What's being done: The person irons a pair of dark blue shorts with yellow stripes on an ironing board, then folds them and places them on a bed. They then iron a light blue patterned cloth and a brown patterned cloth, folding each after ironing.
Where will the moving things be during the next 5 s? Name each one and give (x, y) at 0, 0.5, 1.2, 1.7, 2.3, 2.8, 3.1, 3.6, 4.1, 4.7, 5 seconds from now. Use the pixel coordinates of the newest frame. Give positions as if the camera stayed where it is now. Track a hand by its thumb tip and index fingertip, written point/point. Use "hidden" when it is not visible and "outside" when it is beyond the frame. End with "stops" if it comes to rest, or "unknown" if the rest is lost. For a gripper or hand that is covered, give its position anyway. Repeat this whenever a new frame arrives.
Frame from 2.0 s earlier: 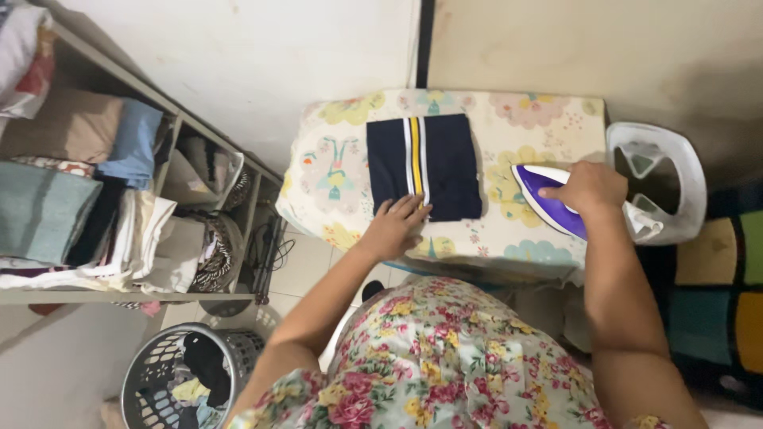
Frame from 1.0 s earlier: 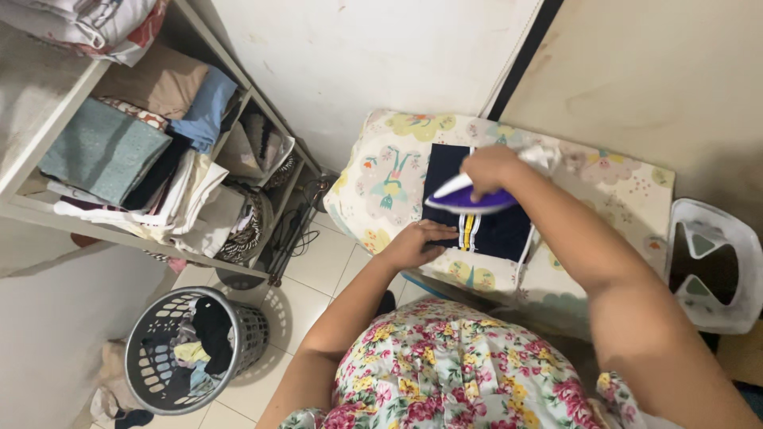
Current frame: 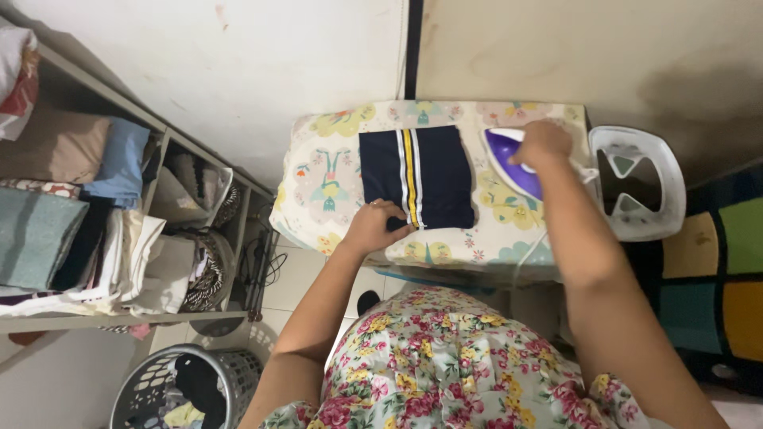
dark blue shorts with yellow and white stripes: (416, 179) (412, 179) (415, 165) (323, 303) outside outside outside outside outside outside outside
purple and white iron: (531, 164) (643, 186) (646, 196) hidden hidden hidden hidden hidden hidden hidden hidden
left hand: (411, 229)/(402, 219) (444, 229)/(440, 205) (416, 170)/(413, 161) (259, 331)/(266, 319) outside outside outside outside outside outside outside
right hand: (512, 165)/(529, 141) (630, 166)/(650, 150) (513, 178)/(515, 157) (346, 289)/(329, 278) outside outside outside outside outside outside outside

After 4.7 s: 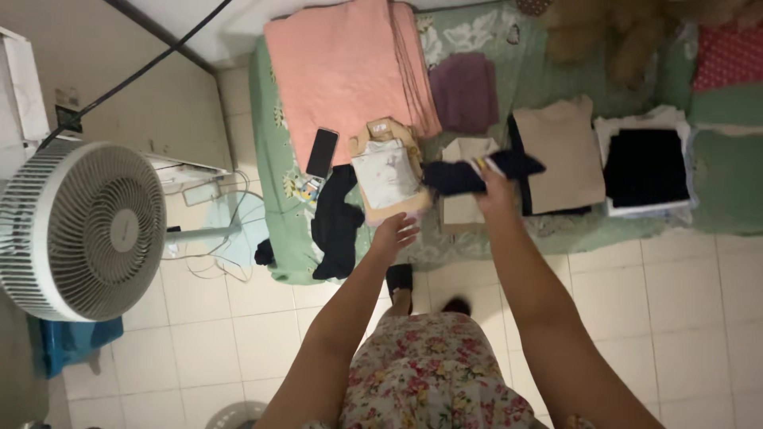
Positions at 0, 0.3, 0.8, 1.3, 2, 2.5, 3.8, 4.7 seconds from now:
dark blue shorts with yellow and white stripes: (482, 173) (490, 86) (461, 93) (461, 93) (461, 93) (461, 93) (461, 93) hidden
white and pale blue standing fan: (83, 230) (83, 230) (83, 230) (83, 230) (92, 243) (104, 256) (155, 250) (155, 250)
black garment: (336, 224) (336, 224) (336, 224) (336, 224) (336, 224) (336, 224) (336, 224) (294, 257)
left hand: (401, 213)/(407, 212) (412, 181)/(417, 178) (411, 223)/(414, 219) (231, 284)/(229, 279) (92, 315)/(72, 318) (59, 315)/(54, 303) (172, 299)/(193, 293) (272, 304)/(280, 301)
right hand: (481, 163)/(479, 153) (496, 78)/(491, 71) (453, 186)/(450, 184) (326, 178)/(324, 173) (136, 213)/(88, 184) (126, 276)/(106, 219) (272, 279)/(284, 270) (287, 308)/(285, 306)

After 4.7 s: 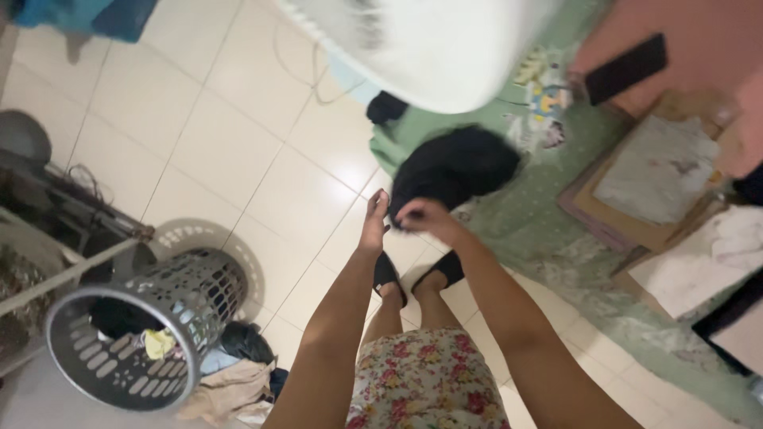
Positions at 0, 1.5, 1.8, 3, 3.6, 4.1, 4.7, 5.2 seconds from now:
black garment: (453, 169) (323, 230) (245, 249) (179, 421) (216, 423) (220, 401) stops
left hand: (381, 197)/(380, 194) (260, 288)/(250, 285) (152, 420)/(162, 383) outside outside outside outside outside
right hand: (405, 224)/(403, 218) (305, 310)/(272, 271) (170, 404)/(155, 372) outside outside outside outside outside

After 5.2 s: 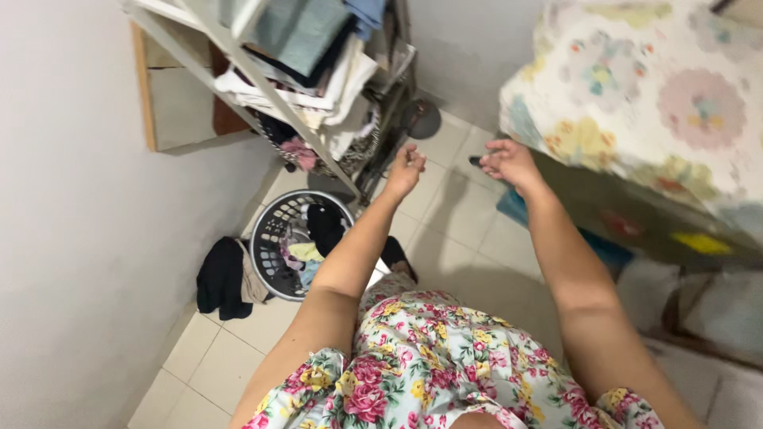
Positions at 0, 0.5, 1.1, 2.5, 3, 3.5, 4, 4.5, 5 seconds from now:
light blue patterned cloth: (298, 30) (301, 18) outside (696, 93) (682, 117) (710, 69) (704, 79) stops
left hand: (424, 155)/(415, 144) (324, 69)/(309, 47) (325, 16)/(324, 6) (610, 19)/(606, 19) (604, 83)/(587, 75) outside (547, 64)/(530, 39) (620, 133)/(638, 105) (625, 104)/(620, 105)
right hand: (487, 160)/(487, 148) (397, 72)/(394, 66) (362, 30)/outside outside (654, 131)/(694, 117) outside outside (755, 181)/outside (738, 152)/(738, 149)

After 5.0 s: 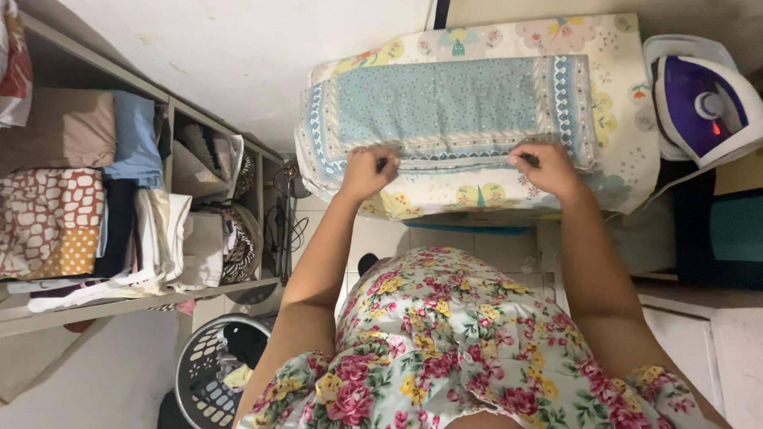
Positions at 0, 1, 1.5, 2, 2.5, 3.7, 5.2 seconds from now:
purple and white iron: (706, 110) (706, 110) (718, 109) (676, 115) (408, 134) (462, 142) (533, 161)
left hand: (396, 165)/(393, 165) (435, 144)/(437, 135) (479, 138)/(475, 110) (447, 161)/(441, 132) (341, 169)/(325, 147) (330, 146)/(323, 142) (417, 114)/(405, 88)
right hand: (513, 161)/(514, 156) (547, 131)/(547, 116) (666, 101)/(696, 67) (638, 98)/(664, 76) (385, 144)/(397, 123) (452, 157)/(441, 139) (506, 176)/(508, 156)

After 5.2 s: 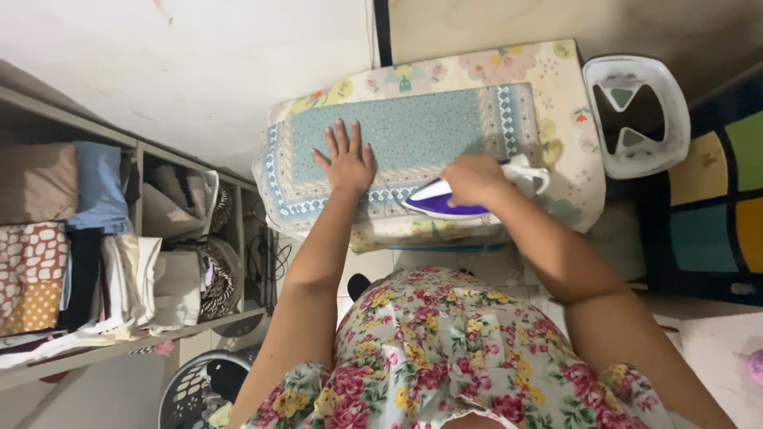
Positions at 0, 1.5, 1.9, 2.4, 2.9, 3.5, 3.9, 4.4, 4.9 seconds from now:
purple and white iron: (467, 194) (436, 197) (539, 175) (589, 104) (594, 108) stops
light blue patterned cloth: (399, 155) (399, 155) (399, 155) (399, 155) (399, 152) (445, 111) (387, 173) (393, 169) (442, 157)
left hand: (366, 148)/(354, 124) (322, 189)/(314, 168) (394, 173)/(386, 147) (423, 201)/(410, 165) (385, 220)/(392, 203) (330, 123)/(329, 114) (332, 157)/(342, 159) (333, 139)/(341, 128) (358, 136)/(349, 113)
right hand: (454, 205)/(455, 185) (435, 208)/(432, 196) (521, 183)/(531, 158) (555, 96)/(585, 79) (461, 110)/(468, 73) (539, 97)/(533, 82) (432, 182)/(446, 179) (432, 147)/(437, 141) (512, 104)/(505, 104)

